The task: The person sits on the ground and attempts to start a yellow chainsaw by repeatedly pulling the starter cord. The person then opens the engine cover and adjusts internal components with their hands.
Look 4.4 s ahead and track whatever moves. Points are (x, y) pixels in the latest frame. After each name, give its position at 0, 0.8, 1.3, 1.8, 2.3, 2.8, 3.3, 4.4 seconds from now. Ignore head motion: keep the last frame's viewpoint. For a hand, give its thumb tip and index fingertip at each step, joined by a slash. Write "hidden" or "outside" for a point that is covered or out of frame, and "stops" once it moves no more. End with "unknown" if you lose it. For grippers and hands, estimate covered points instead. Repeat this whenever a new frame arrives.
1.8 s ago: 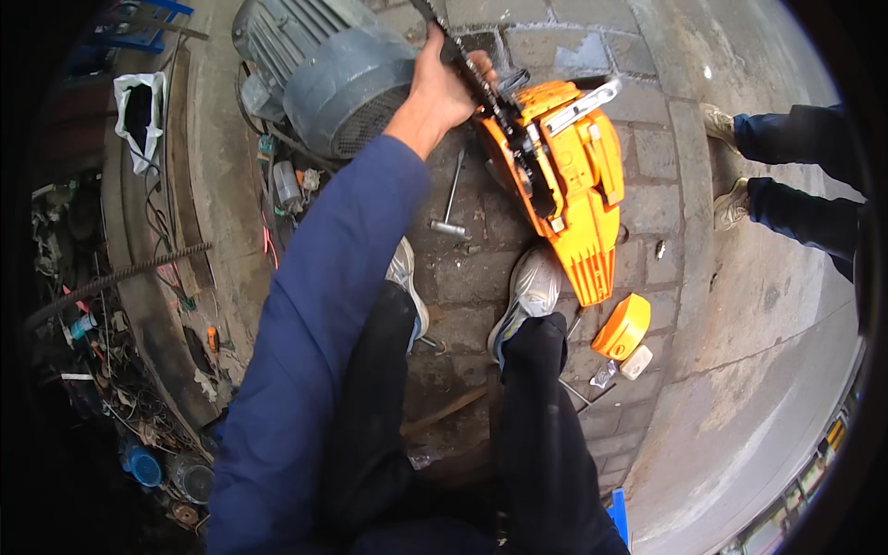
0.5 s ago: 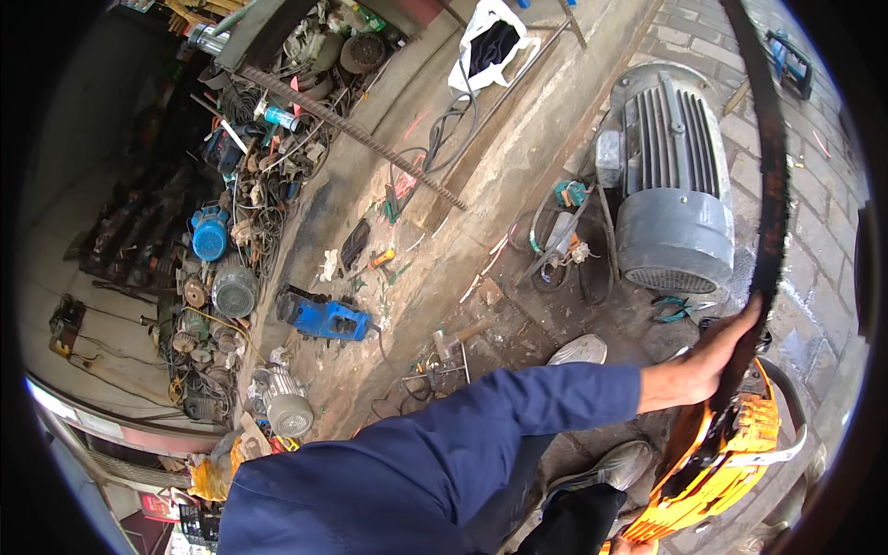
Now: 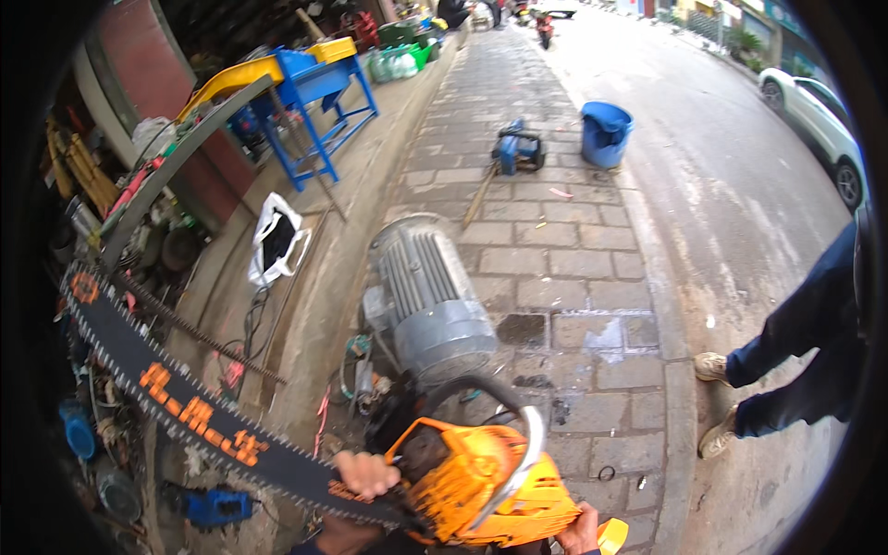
yellow chainsaw: (472, 483) (437, 495) (437, 495) (408, 497) (428, 508) (479, 494) (463, 493) (361, 534)
black power cable: (243, 350) (243, 350) (243, 350) (243, 350) (243, 350) (212, 380) (192, 380) (192, 380)
left hand: (360, 486)/(354, 487) (299, 467)/(328, 476) (318, 452)/(346, 464) (303, 464)/(312, 471) (260, 456)/(259, 456) (223, 397)/(221, 403) (196, 424)/(197, 430) outside
right hand: (575, 506)/(564, 499) (575, 527)/(559, 531) (552, 531)/(536, 540) (531, 529)/(515, 532) (540, 536)/(518, 541) (575, 518)/(555, 528) (565, 520)/(549, 531) outside

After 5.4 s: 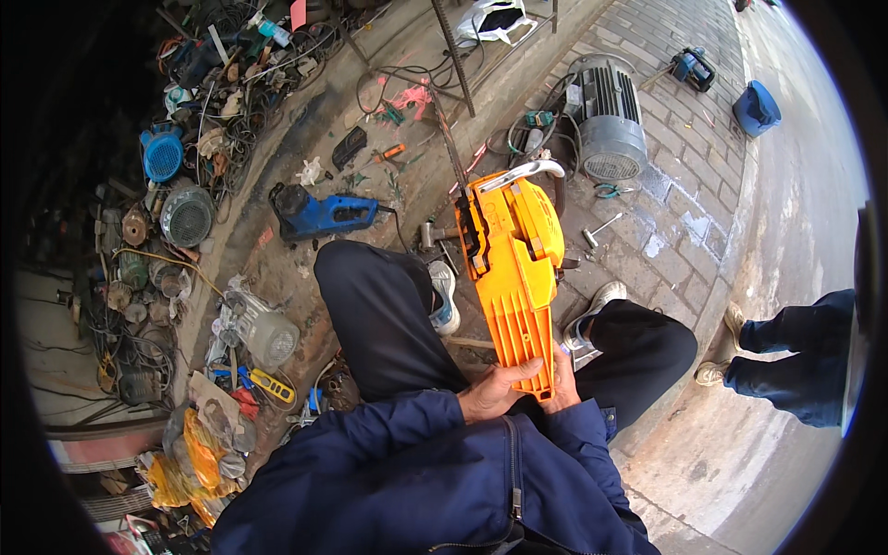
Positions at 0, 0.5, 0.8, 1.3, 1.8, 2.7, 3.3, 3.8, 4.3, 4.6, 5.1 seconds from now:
yellow chainsaw: (509, 239) (493, 231) (486, 226) (490, 232) (540, 234) (570, 219) (570, 222) (559, 224) (573, 229) stops
black starter cord handle: (569, 264) (569, 264) (569, 264) (569, 264) (585, 262) (620, 293) (633, 303) (631, 307) (621, 304) (591, 245) (609, 261)
left hand: (535, 360)/(551, 355) (527, 408)/(530, 376) (526, 383)/(521, 371) (485, 376)/(485, 374) (526, 367)/(527, 370) (543, 331)/(536, 357) (586, 362)/(566, 363) (577, 366)/(563, 364) (580, 367)/(568, 365) (584, 366)/(571, 363) (587, 360)/(572, 360)
right hand: (543, 335)/(519, 327) (513, 327)/(495, 322) (504, 323)/(482, 318) (532, 284)/(532, 289) (545, 231)/(538, 241) (612, 282)/(608, 290) (621, 296)/(621, 301) (620, 304)/(618, 309) (596, 290)/(594, 294) (565, 241)/(567, 245) (589, 260)/(589, 262)

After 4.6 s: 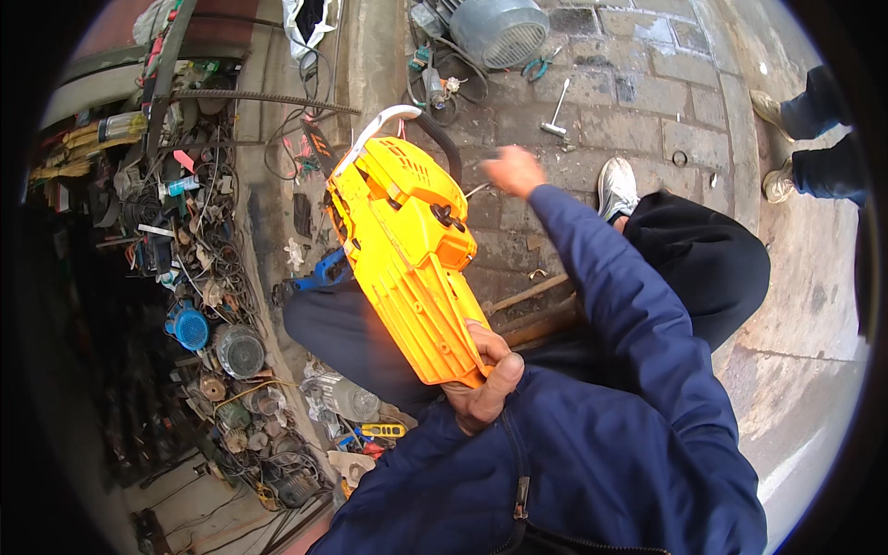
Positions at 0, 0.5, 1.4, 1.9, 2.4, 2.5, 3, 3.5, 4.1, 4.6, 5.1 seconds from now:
yellow chainsaw: (400, 215) (398, 217) (390, 219) (407, 203) (403, 208) (406, 207) (415, 202) (413, 205) (411, 204) (412, 209) (406, 214)
black starter cord handle: (499, 169) (539, 167) (620, 181) (588, 181) (528, 173) (607, 187) (578, 186) (516, 178) (555, 186) (506, 180) (515, 157)
left hand: (516, 360)/(500, 362) (515, 353)/(499, 359) (514, 356)/(497, 361) (512, 343)/(496, 349) (522, 336)/(509, 337) (526, 336)/(514, 337) (522, 333)/(508, 337) (532, 335)/(519, 335) (528, 348)/(512, 346) (523, 343)/(508, 337) (516, 342)/(502, 341)
right hand: (504, 166)/(516, 164) (547, 163)/(553, 162) (607, 169)/(612, 171) (572, 175)/(580, 177) (534, 180)/(541, 182) (593, 178)/(599, 179) (563, 181)/(570, 185) (513, 177)/(521, 177) (555, 187)/(562, 188) (505, 180)/(517, 182) (515, 158)/(527, 162)

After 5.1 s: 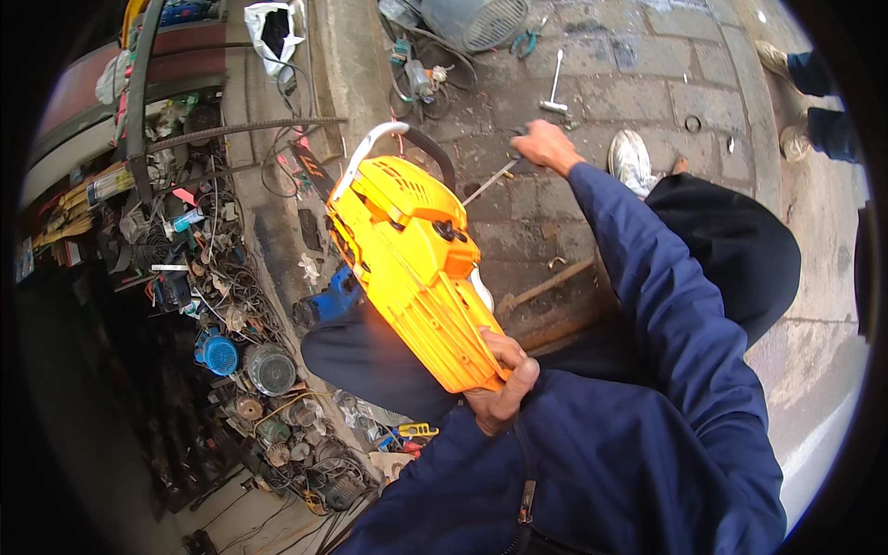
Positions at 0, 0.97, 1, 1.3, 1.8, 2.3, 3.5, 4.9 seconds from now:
black starter cord handle: (522, 143) (479, 202) (479, 202) (479, 202) (479, 202) (476, 204) (570, 166) (537, 169)
left hand: (535, 362)/(521, 361) (536, 352)/(522, 359) (535, 353)/(523, 359) (535, 354)/(523, 365) (536, 355)/(524, 361) (538, 360)/(525, 361) (531, 365)/(517, 361) (544, 348)/(531, 346)
right hand: (523, 143)/(536, 145) (487, 258)/(488, 264) (485, 258)/(484, 265) (495, 242)/(490, 248) (493, 236)/(494, 243) (465, 191)/(471, 204) (568, 161)/(573, 158) (531, 167)/(548, 168)

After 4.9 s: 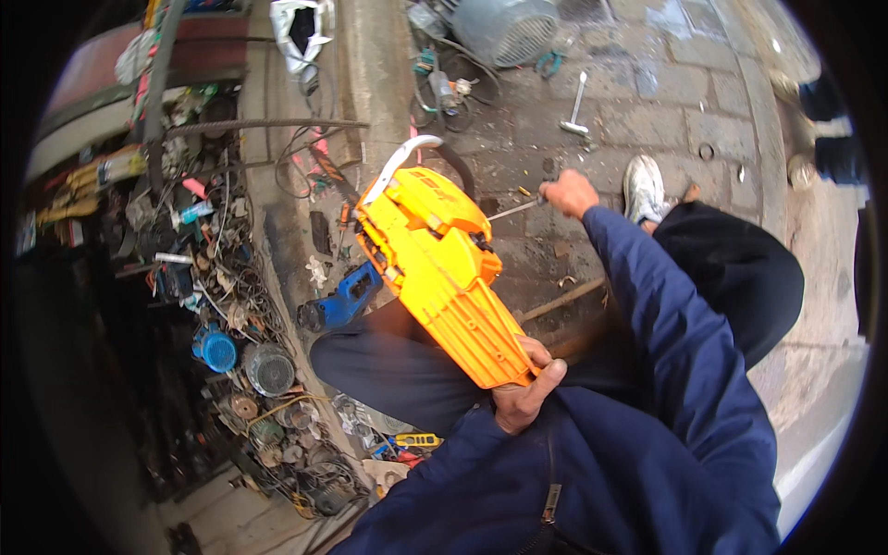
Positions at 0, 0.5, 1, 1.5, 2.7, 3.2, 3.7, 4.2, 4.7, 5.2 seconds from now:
yellow chainsaw: (427, 243) (422, 242) (426, 240) (422, 234) (387, 231) (360, 176) (412, 196) (420, 168) (464, 149) (509, 123)
black starter cord handle: (549, 191) (531, 250) (536, 242) (520, 226) hidden hidden hidden (540, 108) (715, 130) (612, 121)
left hand: (558, 366)/(545, 363) (569, 350)/(566, 347) (517, 330)/(541, 317) (529, 318)/(546, 305) (549, 297)/(555, 253) (509, 158)/(521, 110) (587, 234)/(602, 221) (565, 253)/(592, 223) (570, 270)/(596, 235) (580, 240)/(598, 203)
right hand: (543, 190)/(558, 191) (514, 240)/(536, 239) (520, 237)/(539, 232) (525, 214)/(535, 210) (613, 205)/(609, 217) (658, 120)/(653, 137) (635, 146)/(632, 164) (537, 112)/(556, 117) (709, 136)/(714, 130) (608, 127)/(618, 121)

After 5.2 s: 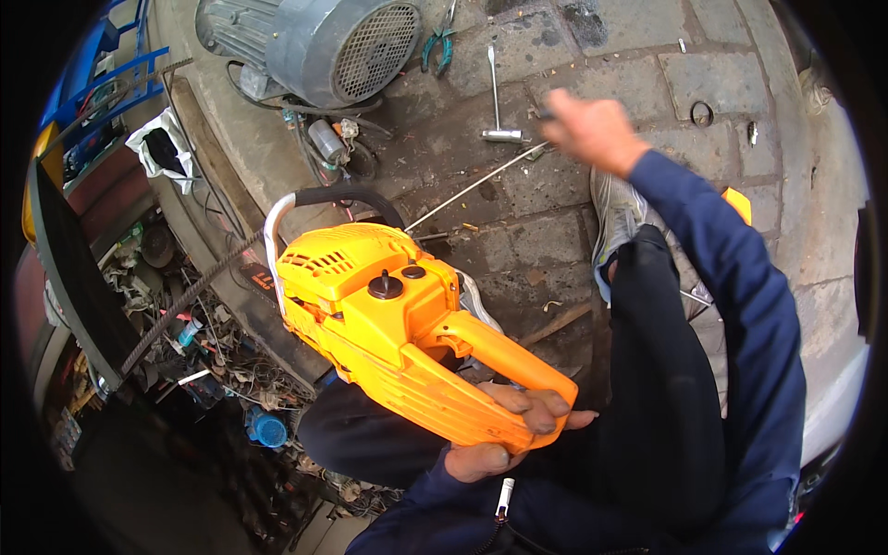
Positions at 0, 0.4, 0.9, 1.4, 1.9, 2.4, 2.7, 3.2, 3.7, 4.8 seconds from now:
yellow chainsaw: (368, 298) (388, 286) (380, 283) (383, 277) (377, 271) (379, 267) (387, 268) (380, 268) (381, 267) (378, 274)
black starter cord handle: (552, 122) (480, 164) (664, 44) (767, 38) (743, 49) (601, 70) (633, 56) (750, 43) (700, 50) (524, 125)
left hand: (490, 457)/(514, 400) (518, 423)/(537, 376) (526, 393)/(542, 344) (555, 376)/(555, 322) (552, 376)/(554, 323) (551, 366)/(549, 310) (553, 353)/(552, 301) (545, 364)/(549, 313) (545, 360)/(545, 308) (538, 357)/(539, 307)
right hand: (551, 117)/(563, 103) (501, 157)/(507, 137) (651, 56)/(656, 49) (728, 34)/(733, 26) (727, 36)/(740, 37) (611, 73)/(619, 56) (622, 70)/(634, 64) (713, 35)/(724, 35) (683, 50)/(695, 43) (532, 122)/(547, 108)

